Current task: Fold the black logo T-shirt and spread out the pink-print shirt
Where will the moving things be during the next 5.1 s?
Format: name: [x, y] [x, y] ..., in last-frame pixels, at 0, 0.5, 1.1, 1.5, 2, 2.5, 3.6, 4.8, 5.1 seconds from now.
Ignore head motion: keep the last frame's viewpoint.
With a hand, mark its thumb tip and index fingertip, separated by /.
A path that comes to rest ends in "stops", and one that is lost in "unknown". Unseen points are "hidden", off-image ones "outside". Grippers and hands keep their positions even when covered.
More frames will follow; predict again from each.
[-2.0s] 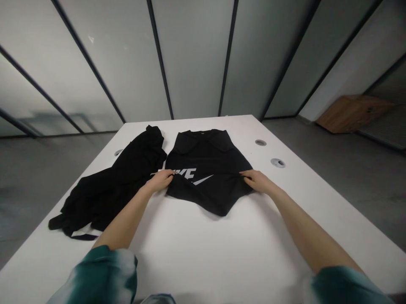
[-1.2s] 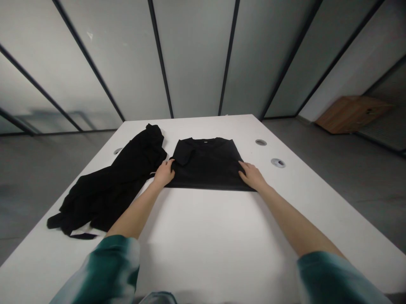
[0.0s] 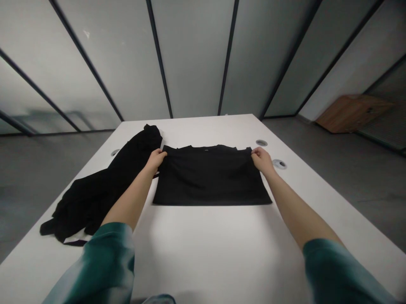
black T-shirt with white logo: [209, 176] [207, 168] [207, 163] [215, 175] [214, 174] [213, 171] [209, 138] [205, 164] [203, 160]
left hand: [167, 155]/[165, 155] [184, 169]/[181, 157] [198, 172]/[188, 169] [201, 181]/[199, 170] [193, 161]/[185, 160] [191, 156]/[186, 152] unknown
right hand: [252, 155]/[250, 153] [231, 161]/[234, 151] [223, 177]/[224, 169] [227, 172]/[228, 165] [239, 164]/[242, 163] unknown

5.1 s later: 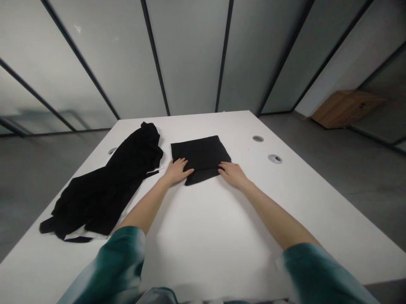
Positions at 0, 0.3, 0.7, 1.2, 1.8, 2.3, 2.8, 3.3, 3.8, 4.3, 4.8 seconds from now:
left hand: [192, 172]/[189, 163] [187, 170]/[191, 165] [185, 159]/[189, 157] [189, 172]/[195, 167] [185, 159]/[190, 162] [189, 145]/[189, 150] [190, 152]/[187, 140] [184, 148]/[187, 143] [185, 175]/[188, 167] [186, 176]/[189, 168] [188, 169]/[185, 161]
right hand: [219, 169]/[217, 166] [217, 168]/[215, 164] [221, 155]/[216, 153] [221, 160]/[217, 160] [218, 162]/[215, 160] [213, 141]/[214, 144] [213, 138]/[210, 131] [219, 139]/[215, 136] [222, 171]/[218, 164] [238, 161]/[235, 157] [228, 165]/[226, 165]

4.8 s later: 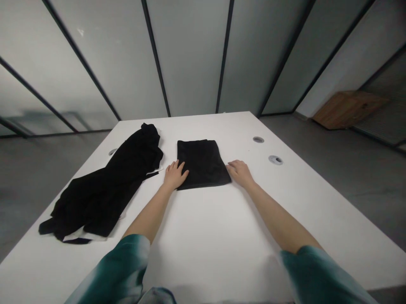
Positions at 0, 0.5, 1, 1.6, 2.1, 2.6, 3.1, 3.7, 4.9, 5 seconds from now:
black T-shirt with white logo: [202, 164] [204, 169] [204, 171] [203, 173] [209, 138] [209, 173] [208, 166] [203, 164] [248, 152] [264, 151]
left hand: [188, 170]/[185, 162] [190, 170]/[184, 164] [189, 168]/[186, 156] [188, 166]/[188, 163] [185, 132]/[187, 131] [191, 169]/[186, 162] [190, 163]/[190, 163] [184, 161]/[183, 158] [181, 166]/[182, 165] [182, 166]/[182, 166]
right hand: [228, 165]/[227, 166] [224, 169]/[227, 167] [226, 167]/[227, 164] [224, 169]/[224, 162] [237, 137]/[238, 132] [233, 167]/[234, 164] [233, 167]/[231, 165] [220, 157]/[219, 157] [247, 161]/[249, 157] [260, 158]/[264, 154]

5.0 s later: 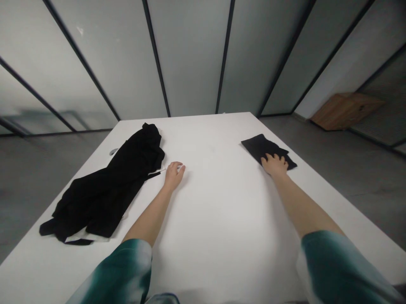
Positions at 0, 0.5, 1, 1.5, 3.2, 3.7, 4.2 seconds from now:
black T-shirt with white logo: [266, 151] [274, 152] [282, 161] stops
black shirt with pink print: [109, 183] [109, 183] [109, 183] [109, 183] hidden [248, 148] [205, 172]
right hand: [261, 158]/[265, 155] [256, 157]/[260, 152] [232, 170]/[229, 167] [231, 170]/[229, 167] [231, 169]/[228, 167] [239, 161]/[244, 150] [235, 164]/[236, 160]

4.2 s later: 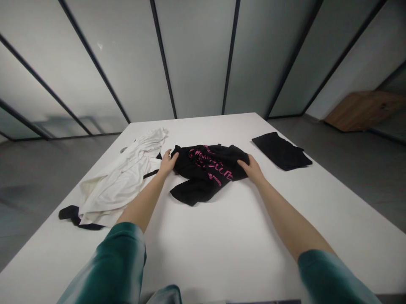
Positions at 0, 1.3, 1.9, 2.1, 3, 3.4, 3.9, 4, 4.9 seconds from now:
black shirt with pink print: [208, 169] [211, 177] [203, 153] [204, 153] [203, 155] [199, 161] [204, 176] [204, 179] [208, 179]
left hand: [178, 155]/[174, 150] [179, 153]/[180, 151] [196, 160]/[191, 152] [199, 170]/[198, 165] [163, 168]/[165, 167] [186, 170]/[185, 161] [178, 181]/[180, 183] [182, 175]/[181, 175] [181, 162]/[178, 157]
right hand: [238, 162]/[239, 158] [253, 151]/[251, 150] [230, 153]/[229, 144] [220, 171]/[220, 159] [243, 153]/[245, 156] [224, 172]/[222, 168] [231, 180]/[240, 189] [238, 170]/[239, 174] [261, 143]/[267, 140]

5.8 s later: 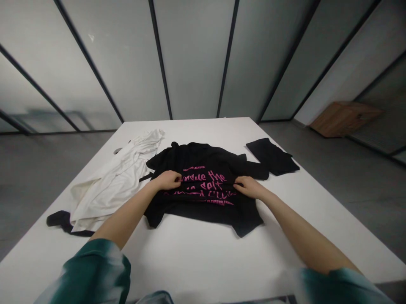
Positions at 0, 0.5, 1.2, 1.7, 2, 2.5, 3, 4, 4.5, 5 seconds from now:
left hand: [180, 183]/[179, 186] [186, 154]/[185, 146] [185, 146]/[182, 141] [193, 169]/[189, 161] [193, 169]/[190, 161] [193, 169]/[190, 161] [193, 169]/[189, 162] [219, 194]/[221, 181] [189, 169]/[188, 161] [189, 171]/[187, 165]
right hand: [233, 185]/[234, 188] [243, 162]/[244, 162] [249, 145]/[250, 140] [262, 157]/[263, 159] [265, 146]/[265, 143] [257, 153]/[265, 154] [258, 151]/[260, 145] [259, 142]/[256, 135] [217, 156]/[213, 148] [218, 165]/[223, 158]

